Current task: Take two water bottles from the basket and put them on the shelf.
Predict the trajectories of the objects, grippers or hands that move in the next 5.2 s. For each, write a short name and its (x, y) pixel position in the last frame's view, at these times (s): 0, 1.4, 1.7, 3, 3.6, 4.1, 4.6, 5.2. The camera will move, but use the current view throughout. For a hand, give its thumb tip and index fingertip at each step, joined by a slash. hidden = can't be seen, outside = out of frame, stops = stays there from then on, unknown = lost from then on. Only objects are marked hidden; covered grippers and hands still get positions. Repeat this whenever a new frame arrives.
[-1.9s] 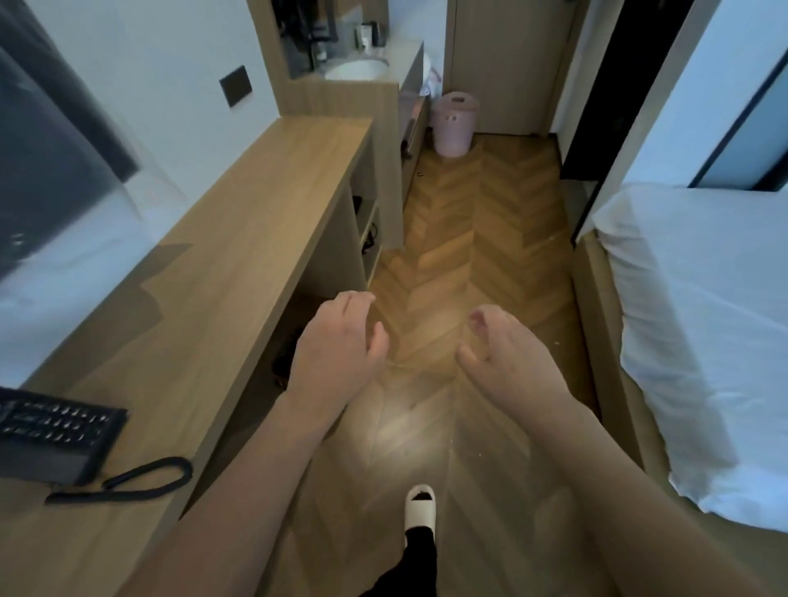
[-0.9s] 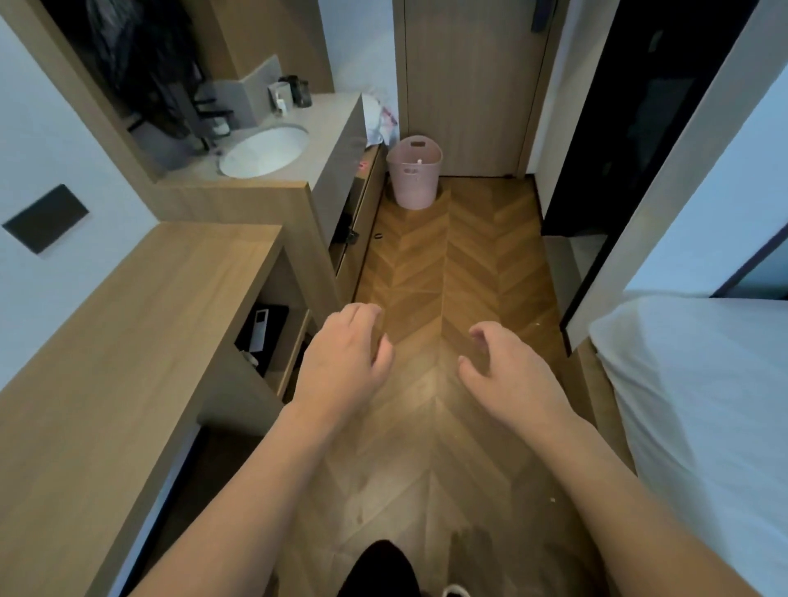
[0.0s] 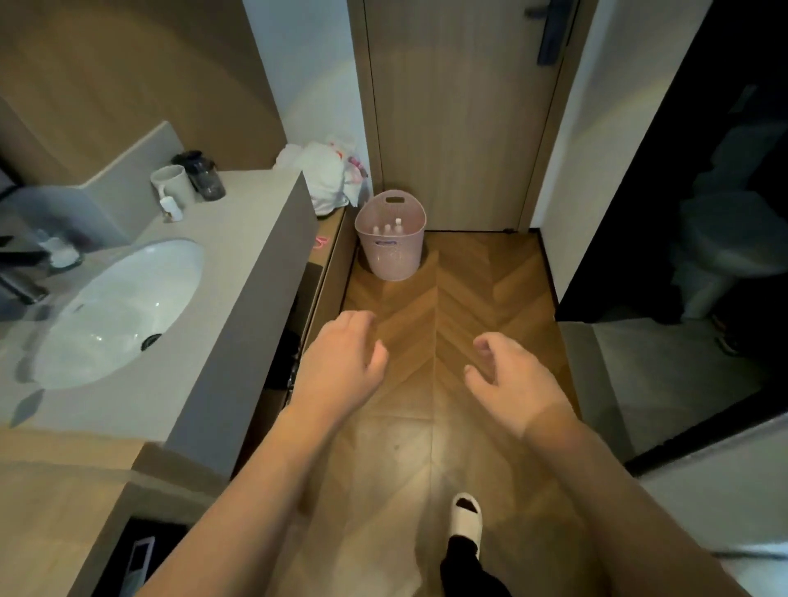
blue-label water bottle: hidden hidden hidden (402, 232) (380, 145) (386, 77) (411, 81) (491, 146)
red-label water bottle: hidden hidden hidden (399, 237) (390, 142) (393, 68) (402, 80) (451, 149)
left hand: (381, 339)/(376, 316) (419, 98)/(414, 100) (400, 102)/(395, 106) (400, 228)/(392, 231) (379, 143)/(374, 146) (378, 71)/(373, 75) (397, 77)/(403, 80) (477, 145)/(490, 144)
right hand: (465, 363)/(472, 338) (457, 94)/(453, 93) (429, 91)/(426, 91) (399, 235)/(391, 236) (390, 144)/(384, 140) (387, 67)/(384, 60) (397, 80)/(391, 76) (448, 146)/(431, 149)

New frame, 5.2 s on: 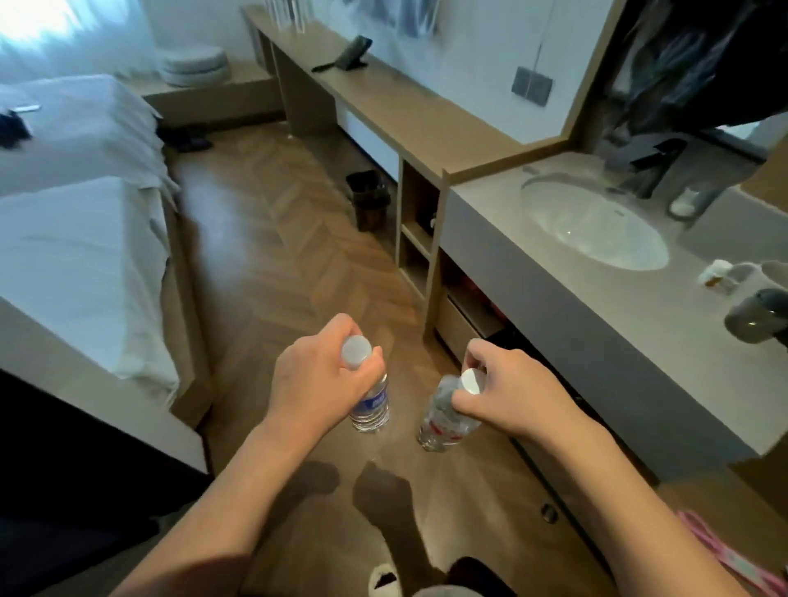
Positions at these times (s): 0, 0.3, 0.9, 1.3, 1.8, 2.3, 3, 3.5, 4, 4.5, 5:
blue-label water bottle: (367, 394) (271, 297) (209, 131) (194, 74) (210, 40) (202, 20) outside outside outside outside outside
red-label water bottle: (448, 415) (363, 330) (287, 176) (262, 125) (257, 83) (247, 58) (240, 33) (248, 15) (259, 4) (283, 11) (288, 15)
left hand: (378, 349)/(356, 349) (275, 261)/(256, 268) (206, 109)/(197, 118) (200, 64)/(189, 66) (211, 33)/(203, 32) (206, 15)/(199, 13) outside outside outside outside outside
right hand: (447, 393)/(469, 375) (343, 290)/(360, 280) (267, 137)/(274, 135) (245, 90)/(252, 88) (243, 50)/(248, 50) (232, 27)/(236, 28) (227, 5)/(232, 6) outside outside outside outside

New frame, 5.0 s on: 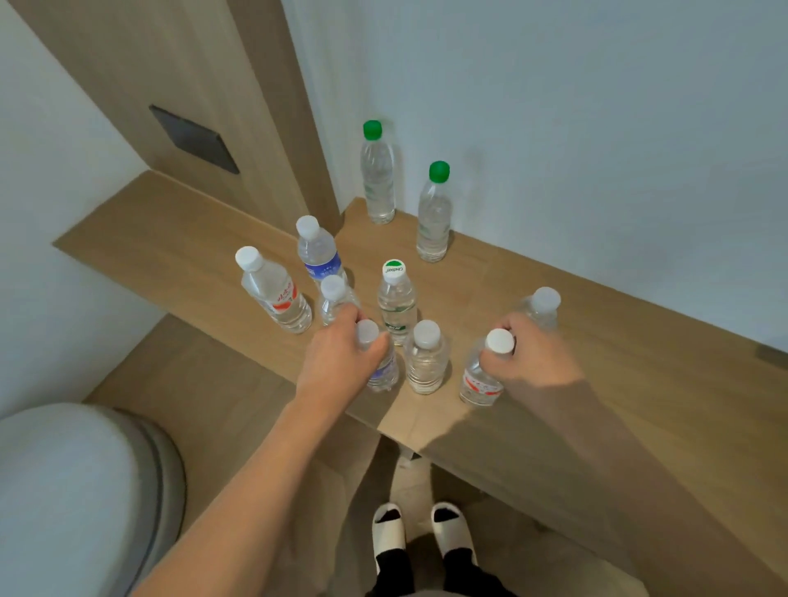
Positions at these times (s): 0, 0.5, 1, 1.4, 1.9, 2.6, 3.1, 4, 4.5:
blue-label water bottle: (380, 363) (384, 364) (384, 379) (384, 379) hidden hidden hidden hidden hidden
left hand: (387, 331)/(369, 330) (393, 337)/(371, 325) (384, 337)/(358, 298) (592, 409)/(595, 366) outside unknown
right hand: (485, 349)/(496, 344) (490, 361)/(502, 351) (509, 379)/(532, 336) (691, 494)/(747, 442) unknown

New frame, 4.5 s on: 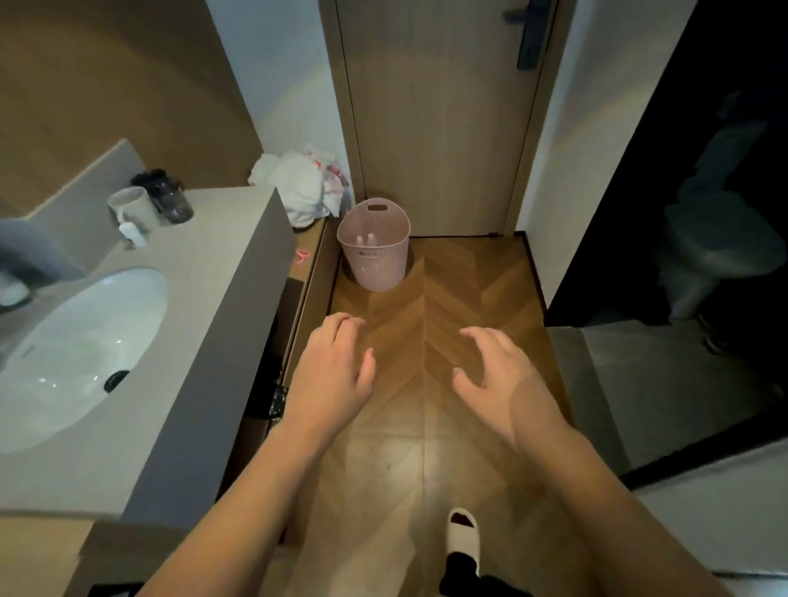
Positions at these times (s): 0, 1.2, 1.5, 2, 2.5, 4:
blue-label water bottle: (361, 243) (361, 243) (361, 243) (361, 243) (360, 238) (329, 106)
blue-label water bottle: (372, 243) (372, 243) (372, 243) (372, 243) (370, 240) (339, 108)
left hand: (370, 351)/(363, 326) (383, 111)/(376, 107) (357, 111)/(351, 109) (355, 193)/(351, 195) (361, 236)/(353, 235) (324, 104)/(318, 103)
right hand: (455, 366)/(461, 327) (419, 100)/(420, 104) (384, 104)/(382, 100) (371, 189)/(369, 187) (367, 239)/(363, 238) (335, 107)/(331, 101)

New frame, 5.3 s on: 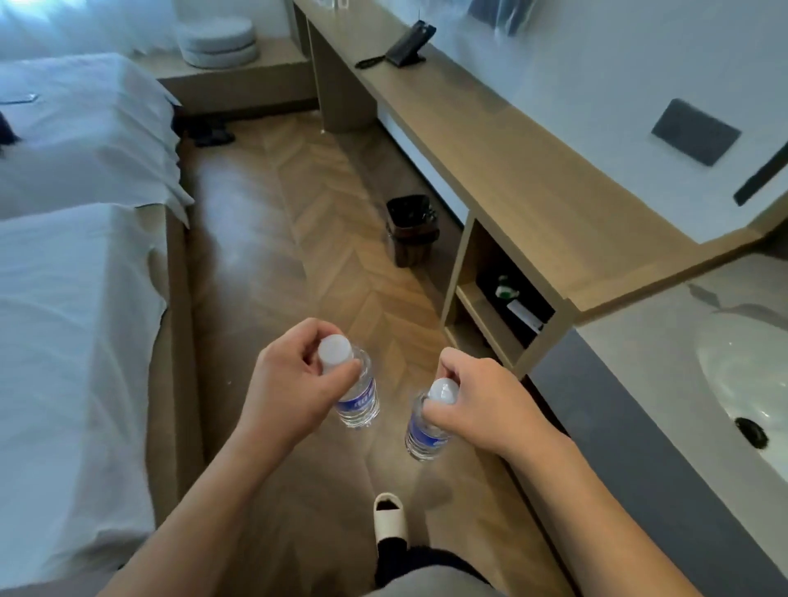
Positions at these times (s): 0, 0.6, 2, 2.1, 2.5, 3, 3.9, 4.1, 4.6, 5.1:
blue-label water bottle: (352, 388) (264, 139) outside outside outside outside outside outside outside outside
blue-label water bottle: (430, 423) (312, 159) (270, 2) (271, 3) outside outside outside outside outside outside
left hand: (361, 361)/(346, 348) (265, 109)/(255, 98) outside outside outside outside outside outside outside outside
right hand: (426, 405)/(450, 391) (306, 134)/(318, 129) outside outside outside outside outside outside outside outside

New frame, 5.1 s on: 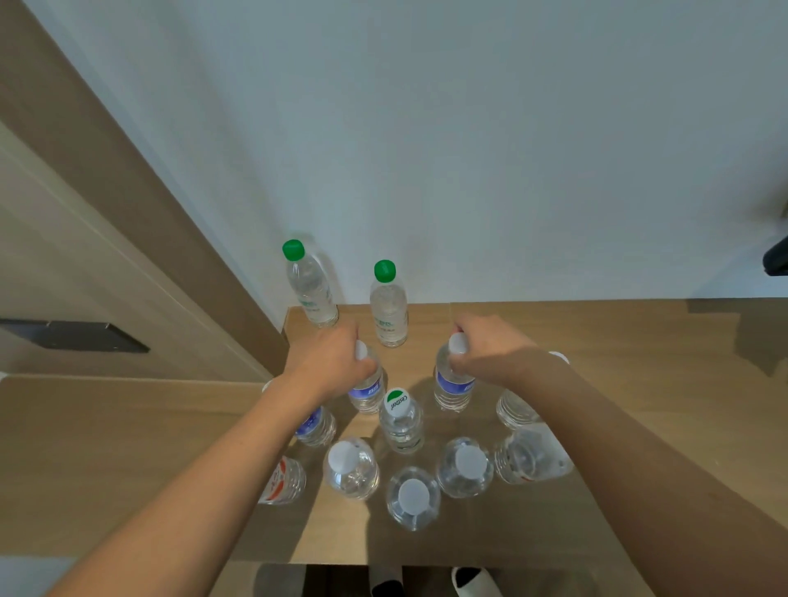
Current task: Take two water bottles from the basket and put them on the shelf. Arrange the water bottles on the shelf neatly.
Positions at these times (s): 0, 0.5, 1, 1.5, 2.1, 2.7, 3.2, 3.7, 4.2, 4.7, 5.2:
green-capped water bottle: (389, 305) (389, 305) (389, 305) (389, 305) (389, 305) (382, 305) (357, 295) (340, 287) stops
left hand: (373, 352)/(353, 344) (368, 349)/(350, 341) (370, 350)/(352, 340) (321, 338)/(306, 311) (276, 265)/(271, 250) (294, 256)/(291, 263) (302, 252)/(288, 259) (306, 255)/(293, 258) (308, 255)/(292, 255) (264, 286)/(257, 276) (235, 462)/(202, 435)
right hand: (450, 355)/(455, 344) (455, 355)/(458, 345) (454, 356)/(457, 344) (436, 337)/(442, 306) (382, 268)/(395, 247) (370, 274)/(385, 263) (350, 265)/(356, 251) (329, 256)/(339, 244) (330, 255)/(342, 246) (353, 278)/(357, 241) (339, 398)/(331, 361)

